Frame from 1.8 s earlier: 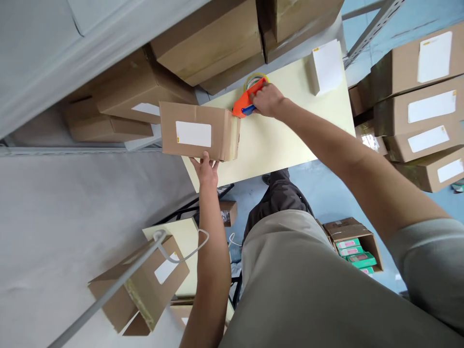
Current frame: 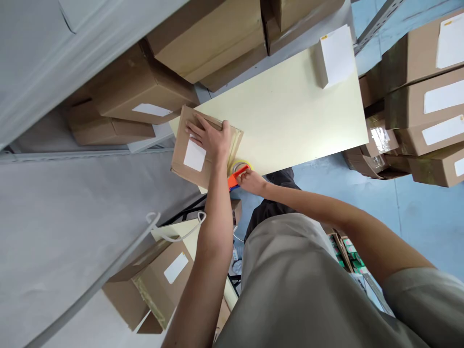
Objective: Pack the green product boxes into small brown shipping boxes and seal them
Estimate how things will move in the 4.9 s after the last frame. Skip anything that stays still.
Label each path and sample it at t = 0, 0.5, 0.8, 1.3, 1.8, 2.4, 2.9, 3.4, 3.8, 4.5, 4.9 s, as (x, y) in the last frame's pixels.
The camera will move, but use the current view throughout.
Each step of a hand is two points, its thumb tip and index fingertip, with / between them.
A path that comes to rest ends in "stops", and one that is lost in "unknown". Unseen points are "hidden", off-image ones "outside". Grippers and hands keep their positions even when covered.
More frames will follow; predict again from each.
small brown shipping box: (204, 150) (209, 153) (206, 154) (197, 154) (195, 146) (201, 148) (198, 148) (196, 149) (191, 152) stops
orange and blue tape dispenser: (238, 175) (298, 133) (267, 129) (244, 160) (248, 163) (265, 124) (248, 127) (265, 113) (266, 82) outside outside
left hand: (228, 120)/(197, 111) (233, 127)/(206, 115) (237, 145)/(216, 125) (232, 171)/(230, 155) (239, 150)/(235, 145) (244, 154)/(238, 150) (241, 152)/(238, 153) (247, 144)/(245, 143) (247, 111)/(260, 110) unknown
right hand: (242, 181)/(238, 180) (294, 144)/(296, 140) (267, 133)/(276, 137) (251, 164)/(248, 162) (255, 168)/(252, 167) (261, 133)/(268, 129) (248, 135)/(249, 136) (264, 118)/(273, 125) (263, 87)/(274, 105) outside outside

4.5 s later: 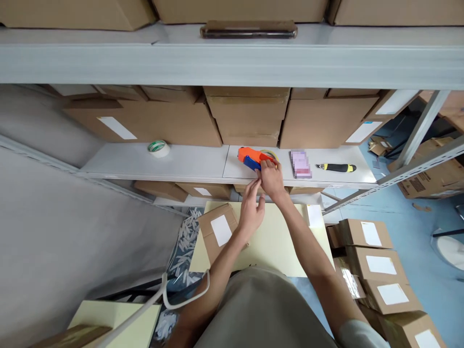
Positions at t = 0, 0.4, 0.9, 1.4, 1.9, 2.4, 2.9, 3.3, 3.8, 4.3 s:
small brown shipping box: (220, 232) (219, 232) (221, 233) (220, 232) (224, 233) (236, 234) (269, 234) (267, 234) (269, 235) (271, 225)
left hand: (260, 195)/(263, 179) (247, 226)/(247, 216) (239, 250)/(237, 236) (240, 252)/(239, 236) (235, 211)/(230, 205) (232, 206)/(226, 204) (251, 234)/(246, 233) (256, 228)/(252, 235) (260, 234)/(257, 236) (259, 243)/(251, 233)
right hand: (258, 170)/(257, 165) (260, 180)/(262, 166) (253, 251)/(253, 246) (247, 242)/(244, 237) (259, 238)/(256, 244) (269, 237)/(259, 235) (302, 232)/(294, 232) (286, 226)/(287, 229) (288, 232)/(282, 231) unknown

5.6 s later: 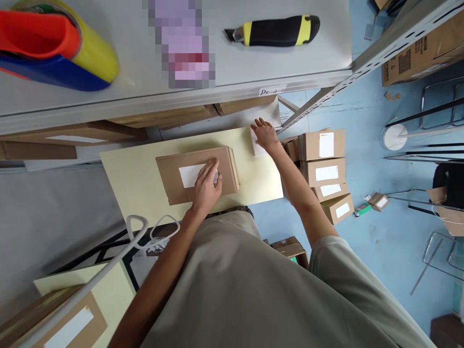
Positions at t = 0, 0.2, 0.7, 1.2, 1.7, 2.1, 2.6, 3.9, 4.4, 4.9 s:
white shipping label: hidden hidden hidden hidden hidden hidden (264, 148) (267, 167) (273, 184) (231, 219)
left hand: (219, 175)/(220, 158) (225, 173)/(227, 157) (231, 177)/(234, 161) (232, 179)/(235, 163) (232, 179)/(235, 164) (234, 181)/(237, 166) (246, 170)/(250, 150) (250, 171)/(257, 154) (252, 175)/(258, 153) (219, 222)/(225, 220)
right hand: (250, 140)/(250, 128) (253, 141)/(251, 126) (257, 158)/(253, 141) (261, 154)/(257, 148) (255, 154)/(258, 139) (257, 148)/(265, 134) (274, 157)/(271, 151) (273, 183)/(269, 183) (279, 198)/(274, 198) (238, 207)/(248, 203)

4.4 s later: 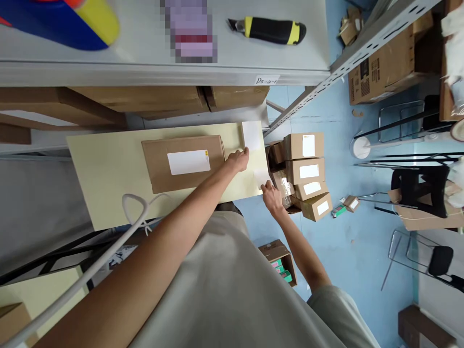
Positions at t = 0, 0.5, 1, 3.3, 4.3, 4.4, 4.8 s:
white shipping label: (261, 178) (223, 198) (150, 205) (109, 189) (173, 193) (176, 189) (161, 188)
left hand: (242, 167)/(248, 147) (211, 199)/(216, 201) (118, 223)/(139, 223) (50, 193)/(76, 195) (166, 201)/(167, 202) (170, 201)/(168, 198) (158, 190)/(150, 178)
right hand: (267, 191)/(262, 191) (231, 185)/(240, 185) (150, 184)/(170, 178) (115, 204)/(132, 205) (181, 177)/(182, 179) (186, 179)/(186, 181) (179, 205)/(179, 208)

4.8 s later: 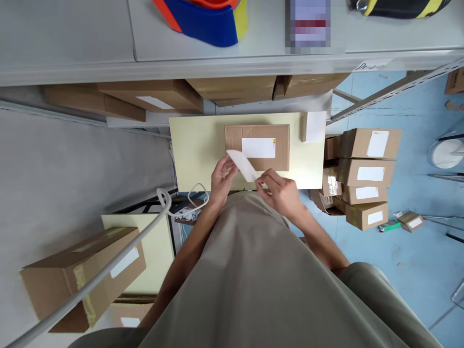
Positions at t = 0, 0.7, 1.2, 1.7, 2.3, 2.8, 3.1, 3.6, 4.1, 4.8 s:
white shipping label: (243, 165) (240, 174) (254, 155) (257, 147) stops
left hand: (239, 167)/(231, 156) (233, 164)/(231, 161) (241, 155)/(238, 157) (243, 148)/(244, 151) stops
right hand: (259, 182)/(256, 185) (257, 189)/(253, 191) (270, 150)/(274, 158) (274, 143)/(275, 148) (274, 145)/(275, 149) (275, 145)/(274, 149) (276, 147)/(275, 151) (276, 147)/(275, 150) (257, 150)/(267, 134) (236, 166)/(244, 143)

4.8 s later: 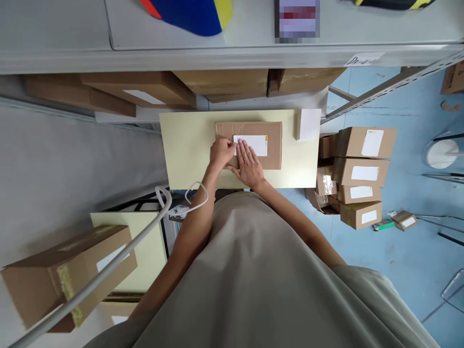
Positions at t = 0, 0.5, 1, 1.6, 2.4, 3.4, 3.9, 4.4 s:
small brown shipping box: (249, 145) (249, 145) (249, 145) (249, 148) (246, 157) (241, 178) (310, 205) (354, 215)
left hand: (235, 144)/(236, 149) (235, 144)/(236, 146) (231, 149)/(231, 137) (223, 156)/(224, 143) (213, 156)/(208, 141) (216, 177)/(218, 167) (286, 232)/(310, 238) (352, 221)/(359, 208)
right hand: (226, 165)/(235, 141) (228, 160)/(239, 137) (229, 161)/(234, 142) (254, 163)/(268, 147) (281, 163)/(281, 156) (269, 188)/(272, 187) (301, 235)/(301, 230) (382, 236)/(365, 237)

